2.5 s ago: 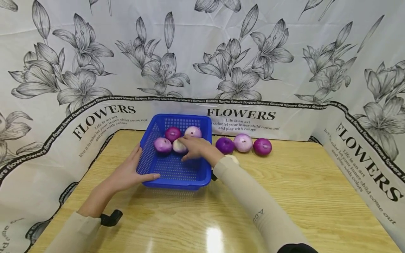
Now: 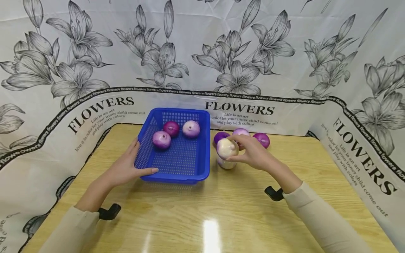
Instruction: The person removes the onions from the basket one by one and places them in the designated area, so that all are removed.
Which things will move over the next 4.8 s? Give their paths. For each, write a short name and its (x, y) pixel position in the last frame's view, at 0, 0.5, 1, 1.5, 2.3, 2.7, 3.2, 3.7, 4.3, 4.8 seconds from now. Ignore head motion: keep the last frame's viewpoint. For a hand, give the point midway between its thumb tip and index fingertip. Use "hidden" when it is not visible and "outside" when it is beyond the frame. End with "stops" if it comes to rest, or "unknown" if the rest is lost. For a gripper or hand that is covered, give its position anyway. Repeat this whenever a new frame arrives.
cream-white onion: (227, 148) (242, 150) (248, 154) (249, 156) stops
right hand: (232, 151) (247, 152) (254, 153) (254, 156) (252, 147) (238, 143) (207, 137) (181, 127) (169, 133) (164, 145)

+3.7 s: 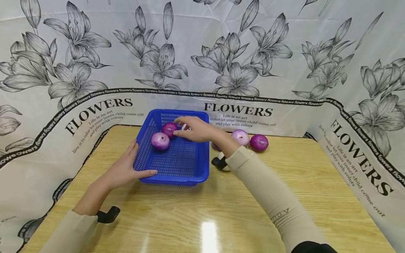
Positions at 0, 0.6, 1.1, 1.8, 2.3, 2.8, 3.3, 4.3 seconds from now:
violet onion with pale top: (160, 141) (160, 141) (157, 146) (161, 134) (182, 133) (207, 140) (229, 145) (272, 152)
right hand: (180, 128) (168, 134) (163, 147) (166, 136) (185, 135) (211, 141) (234, 146) (275, 151)

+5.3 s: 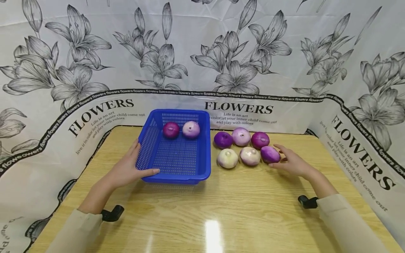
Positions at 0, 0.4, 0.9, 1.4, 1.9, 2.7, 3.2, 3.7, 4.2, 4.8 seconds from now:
pale lilac onion: (191, 129) (191, 129) (191, 129) (191, 129) (191, 129) (191, 129) (189, 129) (188, 131) (190, 138) (186, 127)
right hand: (277, 154) (278, 152) (265, 144) (240, 136) (220, 131) (195, 130) (192, 130) (193, 133) (194, 138) (190, 129)

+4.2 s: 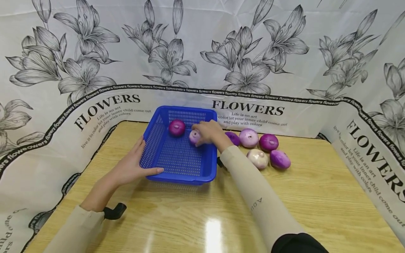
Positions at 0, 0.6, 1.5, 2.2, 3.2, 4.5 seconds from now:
pale lilac onion: (196, 137) (193, 126) (212, 126) (227, 142) (237, 172) (236, 182)
right hand: (200, 137) (196, 128) (214, 126) (229, 143) (239, 172) (240, 180)

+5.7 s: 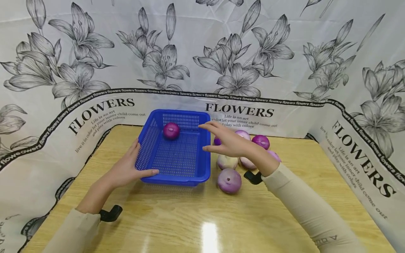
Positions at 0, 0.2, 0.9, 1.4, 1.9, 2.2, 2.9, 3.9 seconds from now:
dark magenta onion: (171, 131) (171, 131) (171, 131) (170, 130) (163, 136) (159, 145) (175, 134) (226, 151)
right hand: (207, 137) (199, 132) (179, 124) (178, 128) (171, 135) (163, 143) (178, 134) (228, 151)

